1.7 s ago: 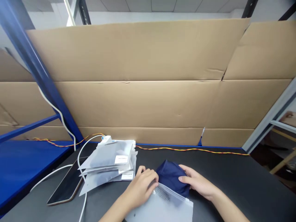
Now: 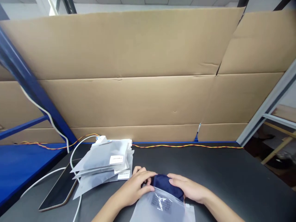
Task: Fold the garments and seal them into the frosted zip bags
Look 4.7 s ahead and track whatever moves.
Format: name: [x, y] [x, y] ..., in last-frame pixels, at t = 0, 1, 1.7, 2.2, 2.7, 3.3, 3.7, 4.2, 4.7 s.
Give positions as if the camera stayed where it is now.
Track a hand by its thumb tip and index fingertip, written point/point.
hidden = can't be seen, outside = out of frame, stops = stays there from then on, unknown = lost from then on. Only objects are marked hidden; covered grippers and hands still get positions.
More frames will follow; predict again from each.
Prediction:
frosted zip bag: [162, 208] [166, 210] [168, 210] [169, 214] [168, 217] [158, 211] [170, 202] [174, 195] [117, 180]
navy blue garment: [166, 187] [165, 195] [166, 205] [168, 215] [168, 219] [158, 214] [170, 205] [175, 197] [124, 179]
left hand: [154, 188]/[157, 177] [153, 194]/[152, 190] [151, 192]/[150, 194] [153, 200]/[157, 199] [155, 213]/[152, 216] [153, 191]/[155, 192] [159, 185]/[155, 191] [154, 181]/[151, 184] [149, 170]/[154, 180]
right hand: [169, 180]/[166, 182] [168, 187]/[169, 186] [168, 176]/[169, 193] [173, 180]/[170, 203] [172, 189]/[168, 210] [175, 196]/[170, 188] [176, 167]/[180, 167] [183, 173]/[179, 156] [137, 141]/[138, 142]

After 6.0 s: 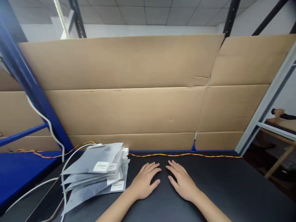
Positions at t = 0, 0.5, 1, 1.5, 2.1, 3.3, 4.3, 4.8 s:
frosted zip bag: [96, 160] [96, 160] [96, 160] [96, 160] [96, 160] [96, 160] [96, 160] [102, 160]
left hand: [159, 181]/[163, 170] [158, 180]/[163, 171] [158, 181]/[163, 172] [158, 181]/[162, 172] [158, 181]/[163, 173] [158, 181]/[163, 173] [156, 182]/[162, 170] [158, 188]/[161, 174]

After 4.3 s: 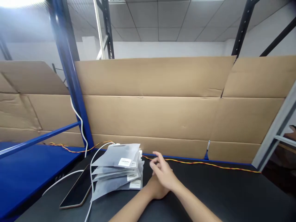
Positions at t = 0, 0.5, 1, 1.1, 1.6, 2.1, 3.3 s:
frosted zip bag: [118, 156] [125, 156] [182, 189] [184, 195] [188, 207] [195, 217] [181, 207]
navy blue garment: hidden [127, 156] [180, 191] [181, 196] [184, 211] [189, 220] [173, 209]
left hand: [171, 184]/[176, 173] [173, 190]/[176, 176] [164, 165]/[169, 169] [168, 172]/[170, 171] [172, 176]/[173, 177] [183, 194]/[182, 198] [173, 175]/[174, 181]
right hand: [152, 163]/[152, 154] [141, 148]/[139, 149] [199, 182]/[193, 180] [199, 181]/[197, 184] [190, 190]/[192, 196] [185, 194]/[189, 202] [187, 210]/[186, 206]

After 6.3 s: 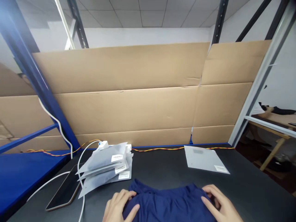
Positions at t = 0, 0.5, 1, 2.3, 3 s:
navy blue garment: [167, 205] [165, 207] [172, 200] [168, 196] [168, 197]

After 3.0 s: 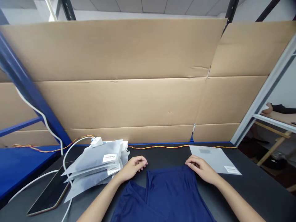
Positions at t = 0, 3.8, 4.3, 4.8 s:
frosted zip bag: [213, 160] [213, 160] [184, 177] [162, 190]
navy blue garment: [166, 197] hidden [247, 214] [205, 178]
left hand: [147, 162]/[147, 166] [203, 176]/[209, 167] [166, 185]/[165, 193] [151, 173]/[155, 163]

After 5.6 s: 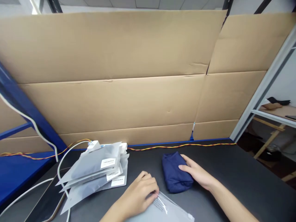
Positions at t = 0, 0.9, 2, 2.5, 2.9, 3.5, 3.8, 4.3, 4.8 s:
frosted zip bag: [164, 212] [166, 217] [145, 212] [145, 210] [143, 210] [144, 209] [145, 208] [154, 209] [152, 216]
navy blue garment: [177, 172] [178, 196] [167, 208] [165, 201] [157, 206] [146, 213] [145, 213] [154, 214] [152, 221]
left hand: [157, 192]/[157, 197] [164, 195]/[162, 196] [151, 177]/[151, 183] [149, 172]/[148, 179] [149, 172]/[148, 179] [149, 172]/[148, 178] [147, 170]/[147, 176] [144, 168]/[146, 186] [157, 195]/[157, 195]
right hand: [180, 166]/[175, 156] [177, 203]/[167, 192] [162, 211]/[159, 201] [167, 177]/[166, 192] unknown

